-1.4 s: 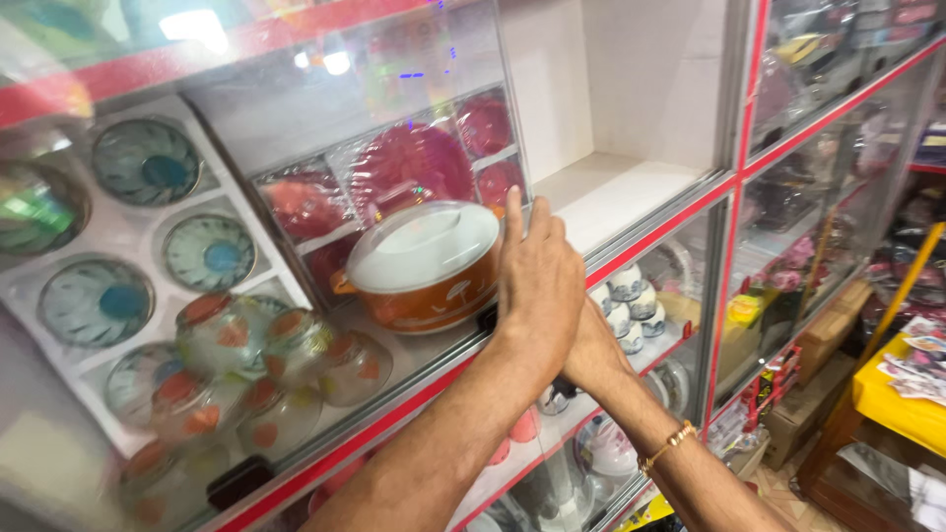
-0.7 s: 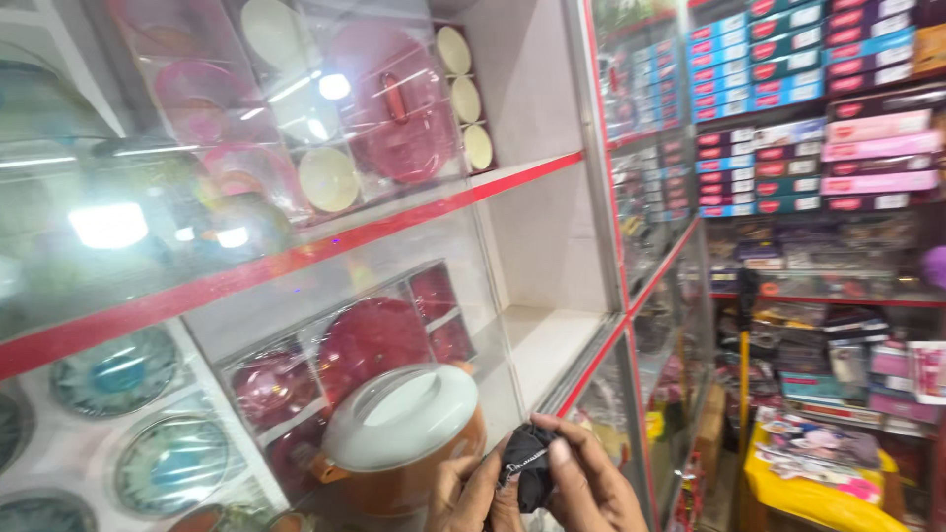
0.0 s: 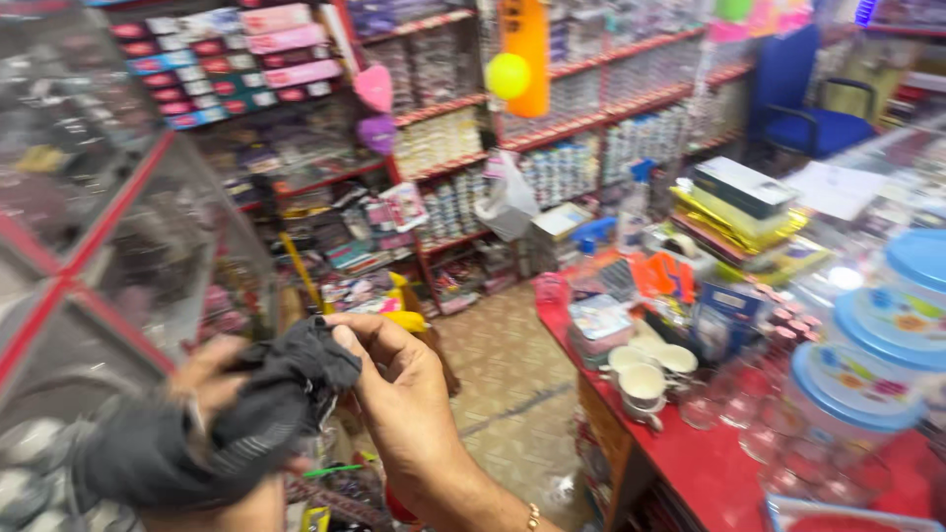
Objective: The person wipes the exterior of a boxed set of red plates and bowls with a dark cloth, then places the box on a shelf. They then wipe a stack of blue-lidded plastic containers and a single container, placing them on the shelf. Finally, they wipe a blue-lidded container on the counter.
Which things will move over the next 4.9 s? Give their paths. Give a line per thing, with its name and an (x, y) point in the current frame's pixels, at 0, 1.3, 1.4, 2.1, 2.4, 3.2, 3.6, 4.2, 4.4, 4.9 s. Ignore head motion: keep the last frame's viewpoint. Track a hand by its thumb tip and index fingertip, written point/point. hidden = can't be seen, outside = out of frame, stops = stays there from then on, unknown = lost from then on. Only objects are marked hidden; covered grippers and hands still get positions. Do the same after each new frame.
dark cloth: (244, 417) (842, 481) (870, 501) outside outside outside outside outside outside outside
left hand: (204, 366)/(241, 350) (753, 486)/(758, 471) (765, 508)/(762, 489) outside outside outside outside outside outside outside
right hand: (342, 332)/(323, 326) (845, 475)/(874, 468) (865, 492)/(897, 487) outside outside outside outside outside outside outside

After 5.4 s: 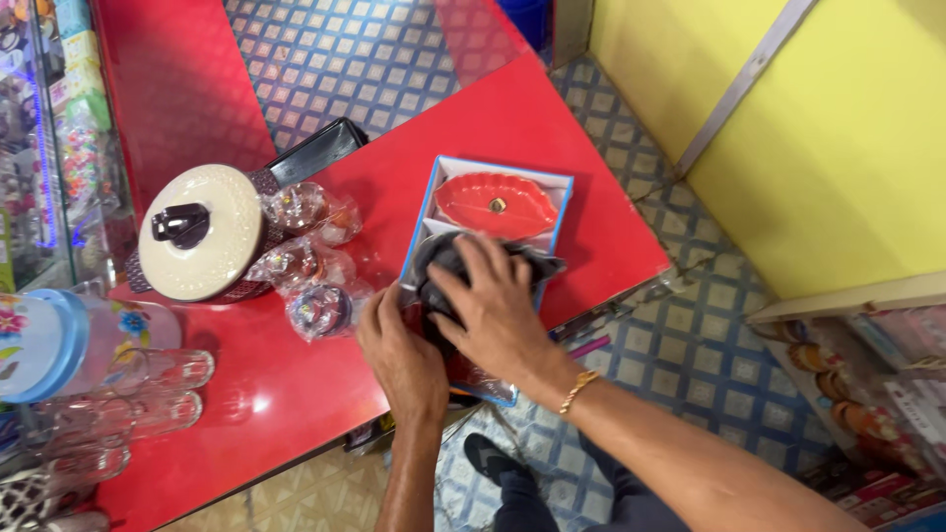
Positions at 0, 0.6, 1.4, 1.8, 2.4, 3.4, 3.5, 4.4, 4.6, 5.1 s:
dark cloth: (470, 269) (463, 258) (471, 270) (462, 261) (480, 263) (481, 189) (479, 174) (476, 299) (488, 276) (410, 325)
blue boxed set of red plates and glass bowls: (480, 275) (476, 280) (475, 275) (474, 280) (464, 284) (466, 285) (464, 286) (472, 282) (471, 284) (464, 297)
left hand: (406, 328)/(394, 286) (433, 314)/(403, 280) (424, 319)/(396, 292) (430, 322)/(397, 279) (435, 342)/(411, 292) (440, 325)/(405, 268) (445, 309)/(414, 264) (425, 313)/(410, 262) (404, 330)/(390, 285) (359, 345)/(358, 315)
right hand: (438, 319)/(435, 267) (479, 282)/(453, 265) (478, 314)/(444, 287) (471, 293)/(437, 270) (481, 293)/(470, 260) (478, 212)/(465, 179) (475, 195)/(467, 157) (491, 324)/(459, 296) (501, 307)/(479, 275) (420, 354)/(382, 329)

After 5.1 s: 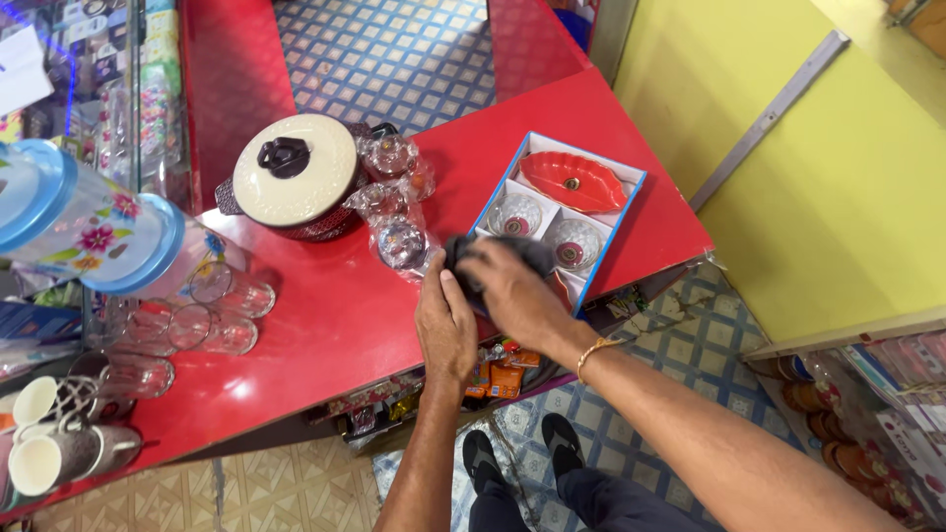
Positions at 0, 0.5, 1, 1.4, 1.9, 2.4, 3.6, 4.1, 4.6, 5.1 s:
dark cloth: (491, 262) (523, 285) (546, 301) (559, 276) (573, 256) (607, 258) (221, 397) (283, 352) (275, 360) (280, 377)
blue boxed set of red plates and glass bowls: (544, 241) (549, 245) (546, 244) (545, 240) (543, 242) (543, 255) (218, 463) (300, 386) (309, 364) (311, 362)
left hand: (444, 273)/(439, 252) (473, 307)/(462, 254) (480, 306)/(462, 255) (499, 292)/(477, 260) (592, 389)/(553, 268) (557, 340)/(567, 294) (146, 486)/(153, 444) (218, 401)/(204, 400) (272, 403)/(253, 373) (278, 397)/(263, 356)
right hand: (495, 290)/(466, 262) (517, 319)/(493, 295) (544, 337)/(531, 320) (568, 308)/(551, 286) (579, 282)/(570, 261) (614, 280)/(612, 260) (241, 423)/(225, 395) (304, 382)/(280, 349) (314, 393)/(277, 366) (315, 406)/(284, 385)

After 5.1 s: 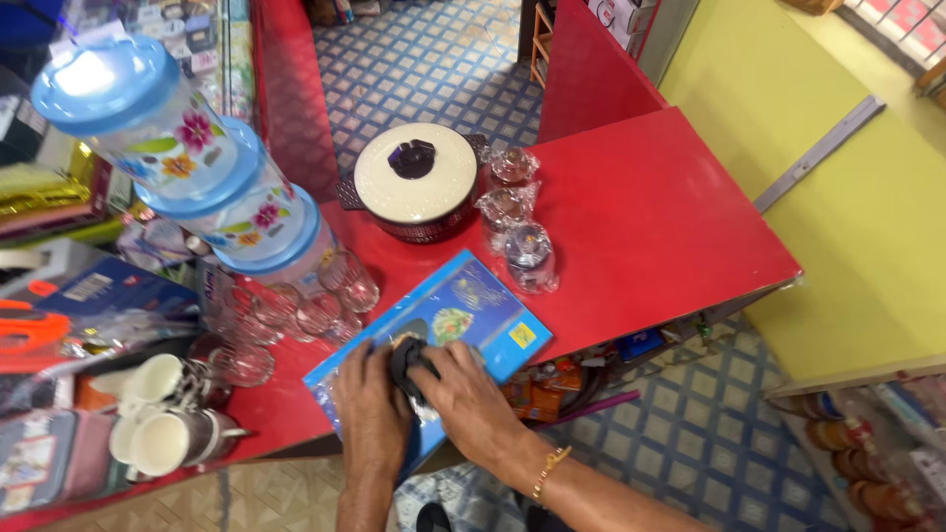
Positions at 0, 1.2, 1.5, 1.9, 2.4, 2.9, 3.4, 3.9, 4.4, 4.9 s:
dark cloth: (411, 365) (464, 338) (397, 350) (377, 327) (429, 259) (463, 276) (442, 344) (345, 365) (340, 359) (330, 352)
left hand: (393, 388)/(384, 345) (422, 468)/(394, 362) (393, 402)/(376, 345) (368, 386)/(364, 345) (390, 387)/(376, 340) (394, 379)/(381, 336) (396, 374)/(380, 335) (338, 407)/(326, 353) (325, 421)/(315, 369) (326, 422)/(313, 365)
right hand: (445, 395)/(415, 372) (463, 381)/(463, 337) (423, 394)/(403, 355) (413, 348)/(387, 319) (432, 302)/(425, 264) (462, 311)/(465, 273) (448, 392)/(437, 353) (360, 406)/(344, 370) (357, 401)/(335, 367) (348, 389)/(326, 354)

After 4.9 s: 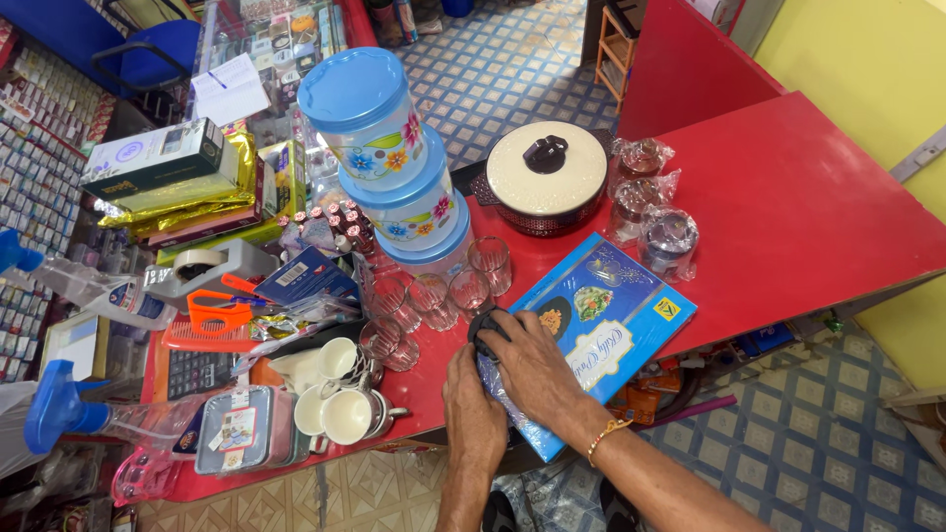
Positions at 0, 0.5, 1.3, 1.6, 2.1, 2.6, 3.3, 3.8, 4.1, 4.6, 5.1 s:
dark cloth: (488, 330) (482, 329) (522, 351) (521, 385) (523, 421) (541, 395) (622, 332) (583, 295) (649, 215) (639, 204) (564, 243)
blue boxed set of red plates and glass bowls: (581, 338) (581, 339) (577, 338) (572, 335) (571, 335) (569, 340) (576, 344) (619, 302) (573, 301) (561, 303) (543, 304)
left hand: (481, 397)/(465, 345) (477, 387)/(457, 341) (487, 362)/(501, 319) (489, 359)/(514, 322) (497, 362)/(528, 320) (505, 365)/(529, 317) (572, 415)/(588, 341) (571, 381)/(559, 334) (556, 350)/(528, 285) (526, 348)/(504, 295) (507, 369)/(470, 309)
right hand: (506, 365)/(484, 332) (499, 368)/(476, 336) (548, 393)/(525, 363) (534, 419)/(515, 395) (558, 455)/(532, 429) (581, 441)/(553, 417) (645, 376)/(620, 340) (611, 343)/(591, 303) (653, 265)/(636, 220) (647, 247)/(630, 207) (583, 295)/(560, 260)

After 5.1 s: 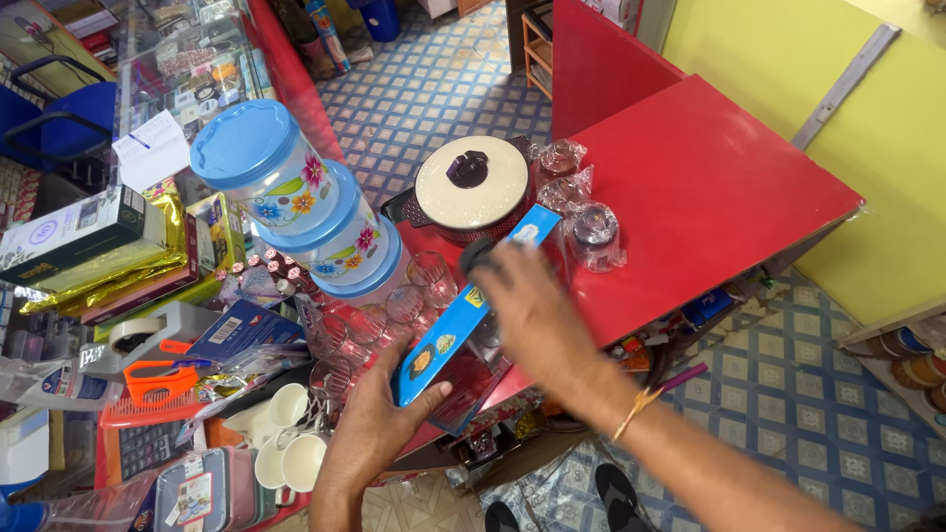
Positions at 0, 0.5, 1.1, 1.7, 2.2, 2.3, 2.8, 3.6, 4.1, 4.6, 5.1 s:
dark cloth: (480, 257) (452, 292) (545, 200) (507, 247) (472, 276) (452, 283) (475, 260) (512, 237) (549, 243) (524, 249) (530, 234)
blue boxed set of red plates and glass bowls: (476, 318) (466, 321) (492, 280) (503, 260) (491, 267) (495, 265) (491, 269) (450, 322) (475, 342) (463, 332) (450, 326)
left hand: (449, 387)/(408, 335) (422, 406)/(406, 369) (535, 260)/(505, 224) (464, 324)/(422, 227) (433, 345)/(380, 255) (431, 353)/(377, 264) (434, 359)/(392, 260) (456, 340)/(437, 280) (514, 310)/(489, 266) (461, 363)/(432, 306) (427, 379)/(399, 335)
right hand: (507, 303)/(479, 274) (469, 328)/(438, 293) (554, 221)/(535, 197) (472, 303)/(447, 258) (440, 345)/(405, 306) (441, 353)/(393, 329) (443, 346)/(408, 301) (519, 248)/(509, 228) (540, 296)/(513, 250) (512, 299)/(480, 263) (511, 295)/(478, 256)

